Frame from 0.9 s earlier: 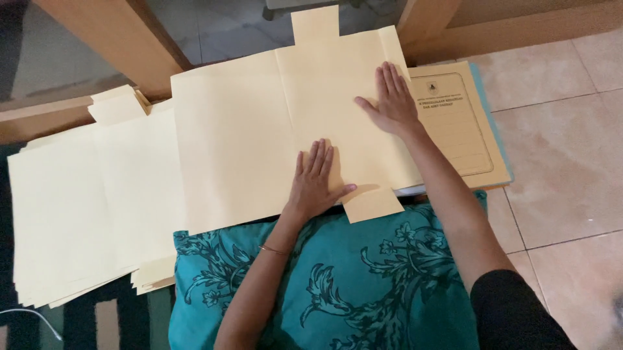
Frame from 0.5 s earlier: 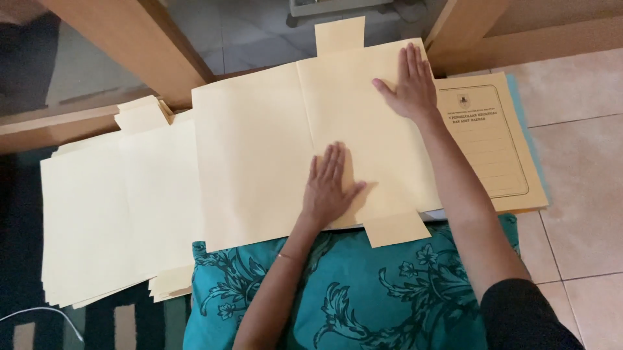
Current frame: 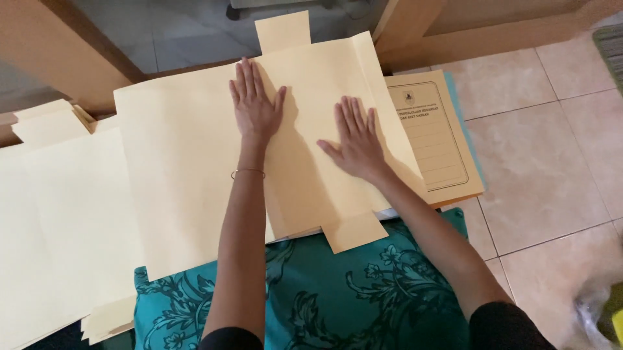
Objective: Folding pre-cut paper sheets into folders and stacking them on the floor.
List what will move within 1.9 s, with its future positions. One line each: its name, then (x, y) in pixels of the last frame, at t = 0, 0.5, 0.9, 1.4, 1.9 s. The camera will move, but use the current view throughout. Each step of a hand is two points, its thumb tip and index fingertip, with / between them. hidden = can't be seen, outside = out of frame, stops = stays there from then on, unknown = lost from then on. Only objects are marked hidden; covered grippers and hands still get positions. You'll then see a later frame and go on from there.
cream pre-cut folder sheet with tabs: (268, 151) (268, 151) (267, 154) (258, 165) outside
left hand: (285, 87)/(254, 64) (298, 126)/(274, 102) (331, 190)/(309, 158) (329, 204)/(299, 170) (123, 237)/(39, 212)
right hand: (321, 144)/(338, 107) (325, 164)/(329, 136) (377, 131)/(403, 130) (395, 133)/(394, 125) (114, 177)/(113, 130)

